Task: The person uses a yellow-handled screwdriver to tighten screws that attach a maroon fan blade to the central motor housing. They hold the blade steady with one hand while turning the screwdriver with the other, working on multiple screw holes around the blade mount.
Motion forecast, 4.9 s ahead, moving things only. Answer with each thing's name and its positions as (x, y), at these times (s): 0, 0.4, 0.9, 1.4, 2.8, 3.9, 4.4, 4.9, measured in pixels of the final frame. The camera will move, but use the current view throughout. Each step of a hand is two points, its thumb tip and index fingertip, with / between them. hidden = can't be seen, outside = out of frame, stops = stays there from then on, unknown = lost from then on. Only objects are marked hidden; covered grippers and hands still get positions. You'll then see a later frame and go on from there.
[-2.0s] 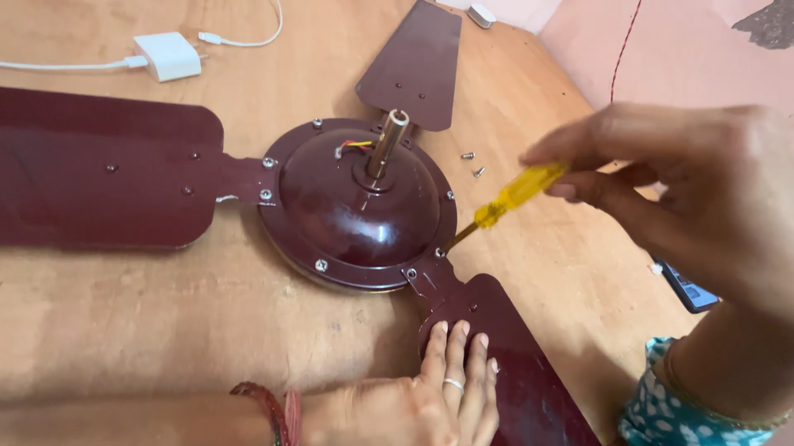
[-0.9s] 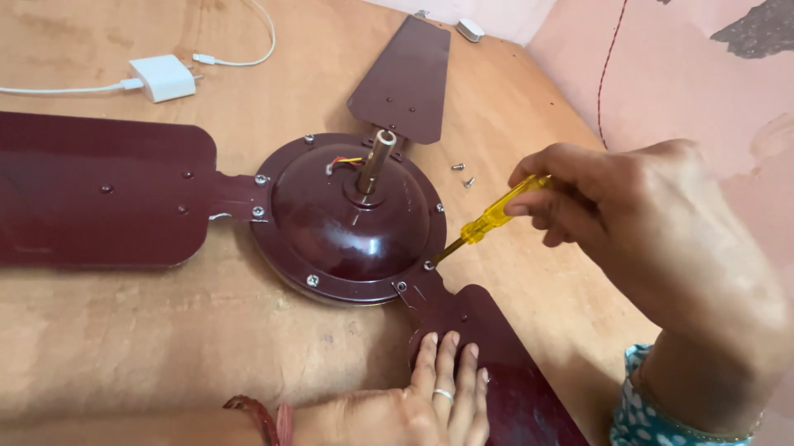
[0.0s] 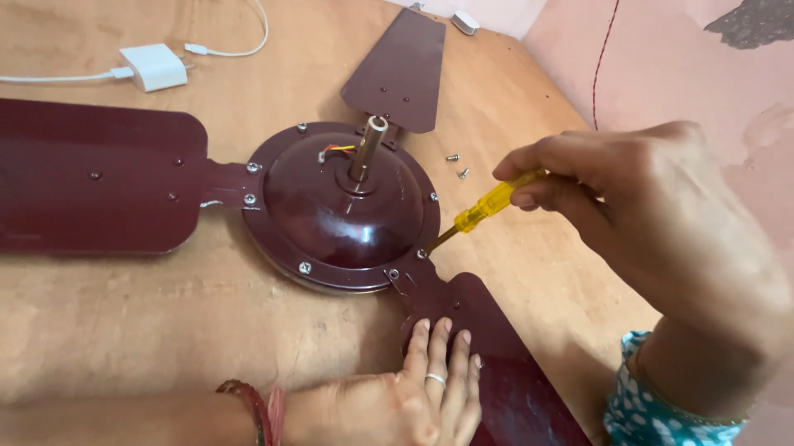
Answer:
left hand: (442, 410)/(465, 352) (447, 403)/(464, 352) (459, 401)/(475, 358) (465, 389)/(475, 366) (446, 383)/(465, 339) stops
right hand: (523, 188)/(513, 163) (518, 195)/(496, 170) (516, 174)/(521, 156) (524, 190)/(501, 168) (525, 195)/(519, 174) (522, 195)/(496, 186) (518, 168)/(507, 165) (514, 200)/(483, 194)

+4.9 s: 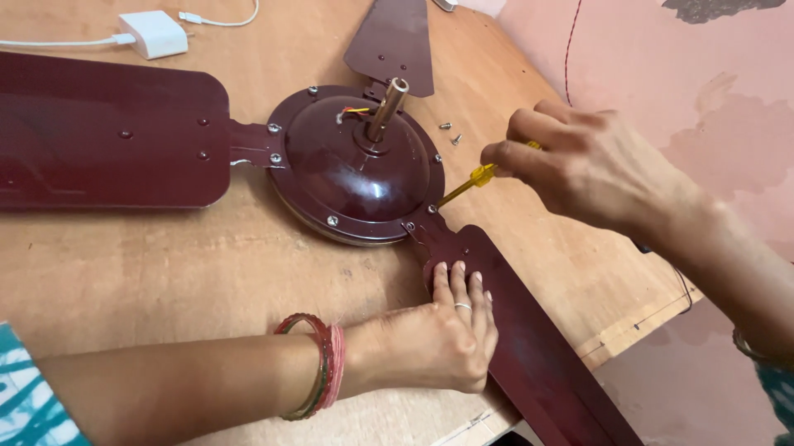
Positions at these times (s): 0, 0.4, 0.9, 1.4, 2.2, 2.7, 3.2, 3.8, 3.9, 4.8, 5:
yellow-handled screwdriver: (488, 172) (492, 172) (512, 171) (528, 220) (529, 227) (530, 228) (523, 226) (521, 215) (518, 213) (515, 225) (508, 215)
maroon fan blade: (543, 354) (543, 354) (543, 354) (543, 354) (540, 343) (545, 342) (543, 339) (549, 334) (549, 332) (545, 344) (517, 330)
left hand: (460, 325)/(478, 285) (461, 326)/(478, 285) (446, 291)/(484, 258) (382, 234)/(411, 205) (415, 345)/(415, 303) (464, 318)/(424, 268) (417, 305)/(405, 286) (367, 293)/(374, 265) (377, 284)/(373, 258) (417, 280)/(416, 271) (427, 219)/(414, 208)
right hand: (520, 157)/(493, 151) (519, 163)/(513, 159) (532, 158)/(537, 182) (494, 223)/(492, 232) (499, 244)/(514, 269) (502, 243)/(514, 268) (498, 243)/(506, 266) (496, 231)/(505, 252) (492, 229)/(502, 250) (490, 242)/(501, 263) (509, 220)/(503, 225)

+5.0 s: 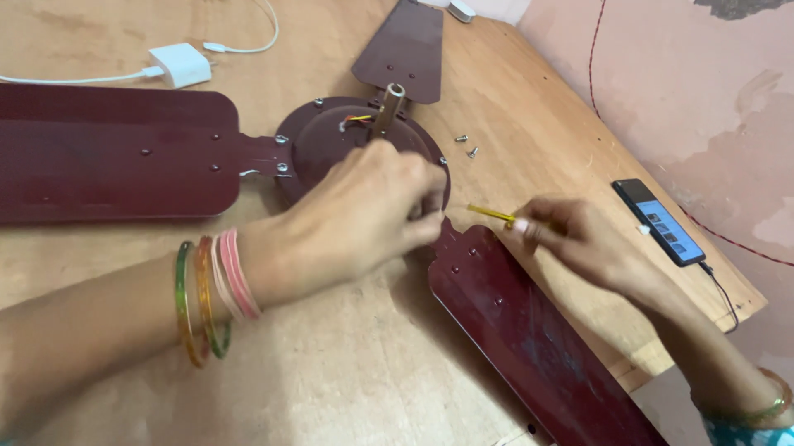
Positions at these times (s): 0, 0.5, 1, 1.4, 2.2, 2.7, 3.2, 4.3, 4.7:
yellow-handled screwdriver: (516, 222) (507, 143) (486, 146) (518, 137) (485, 166) (480, 174) (502, 156) (517, 146) (487, 165)
left hand: (426, 225)/(414, 215) (413, 194)/(434, 190) (408, 218)/(432, 206) (394, 208)/(431, 195) (401, 225)/(420, 208) (404, 223)/(429, 197) (389, 204)/(411, 191) (394, 212)/(423, 181) (406, 221)/(414, 171)
right hand: (517, 226)/(512, 233) (506, 109)/(520, 95) (508, 104)/(514, 92) (549, 84)/(558, 81) (502, 129)/(512, 130) (492, 142)/(497, 137) (533, 108)/(537, 105) (545, 97)/(562, 100) (506, 131)/(515, 130)

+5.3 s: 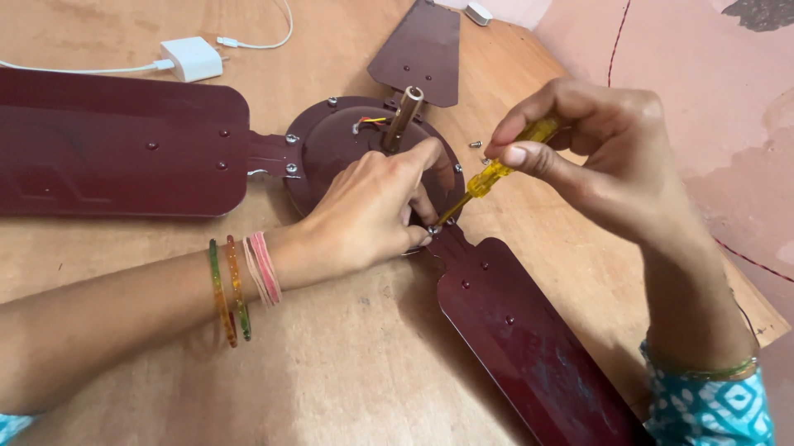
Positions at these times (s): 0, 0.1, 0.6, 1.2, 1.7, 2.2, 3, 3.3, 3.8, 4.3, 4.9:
yellow-handled screwdriver: (493, 175) (490, 175) (491, 180) (496, 187) (482, 194) (527, 163) (525, 165) (518, 170) (515, 170) (533, 158) (536, 139)
small silver screw: (433, 230) (432, 230) (431, 230) (436, 234) (435, 246) (346, 306) (346, 306) (354, 326) (357, 330) (370, 317) hidden
left hand: (421, 233)/(421, 179) (419, 232)/(417, 183) (421, 233)/(438, 184) (426, 235)/(449, 210) (426, 241)/(444, 229) (401, 234)/(433, 217) (309, 323)/(324, 288) (347, 346)/(345, 300) (340, 344)/(343, 319) (358, 339)/(368, 314) (425, 223)/(444, 215)
right hand: (503, 150)/(504, 135) (509, 166)/(509, 149) (506, 171)/(507, 143) (490, 165)/(507, 147) (459, 146)/(495, 148) (521, 100)/(536, 107) (521, 108)/(542, 121) (510, 120)/(531, 127) (506, 120)/(530, 123) (532, 99)/(554, 105) (545, 99)/(573, 93)

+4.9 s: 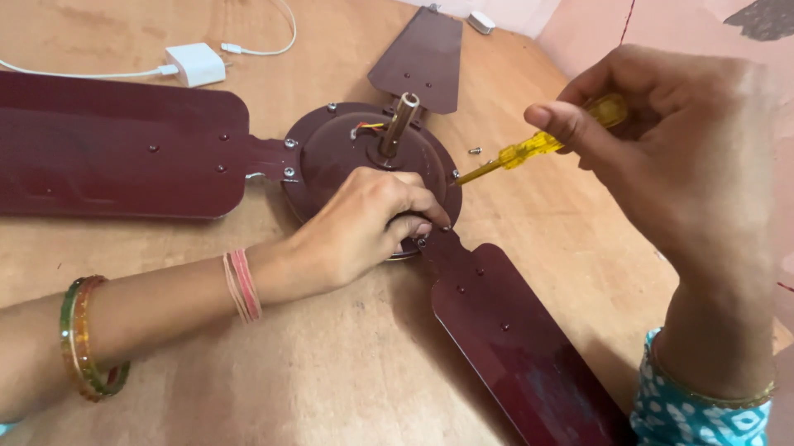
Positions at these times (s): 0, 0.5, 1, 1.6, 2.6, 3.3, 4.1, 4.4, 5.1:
yellow-handled screwdriver: (531, 149) (533, 164) (516, 183) (508, 193) (494, 199) (504, 213) (481, 199) (479, 200) (494, 190)
left hand: (423, 228)/(442, 220) (412, 237)/(430, 217) (422, 240)/(422, 203) (424, 237)/(427, 203) (420, 239)/(434, 211) (431, 241)/(437, 229) (443, 234)/(438, 223) (444, 235)/(437, 225) (451, 244)/(437, 227)
right hand: (539, 110)/(567, 105) (539, 129)/(564, 121) (538, 170)/(540, 153) (545, 191)/(533, 173) (503, 180)/(520, 165) (504, 185)/(501, 156) (450, 154)/(461, 145) (437, 153)/(455, 139) (522, 174)/(521, 147)

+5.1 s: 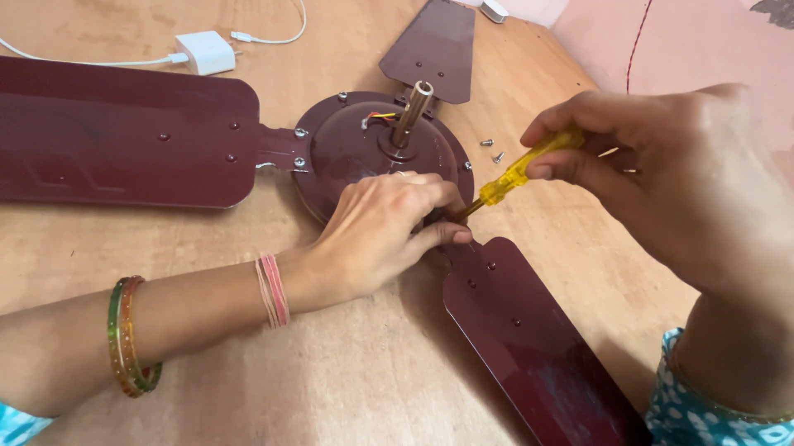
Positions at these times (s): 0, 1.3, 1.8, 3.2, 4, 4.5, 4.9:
yellow-handled screwdriver: (511, 180) (502, 183) (556, 120) (605, 322) (565, 269) (633, 218) (564, 163)
left hand: (464, 235)/(449, 217) (448, 251)/(444, 222) (444, 237)/(444, 223) (424, 231)/(426, 227) (440, 239)/(429, 231) (432, 242)/(442, 231) (439, 238)/(452, 209)
right hand: (541, 163)/(540, 134) (506, 151)/(538, 141) (606, 90)/(618, 75) (520, 270)/(512, 298) (519, 274)/(528, 288) (658, 146)/(632, 143) (606, 100)/(599, 108)

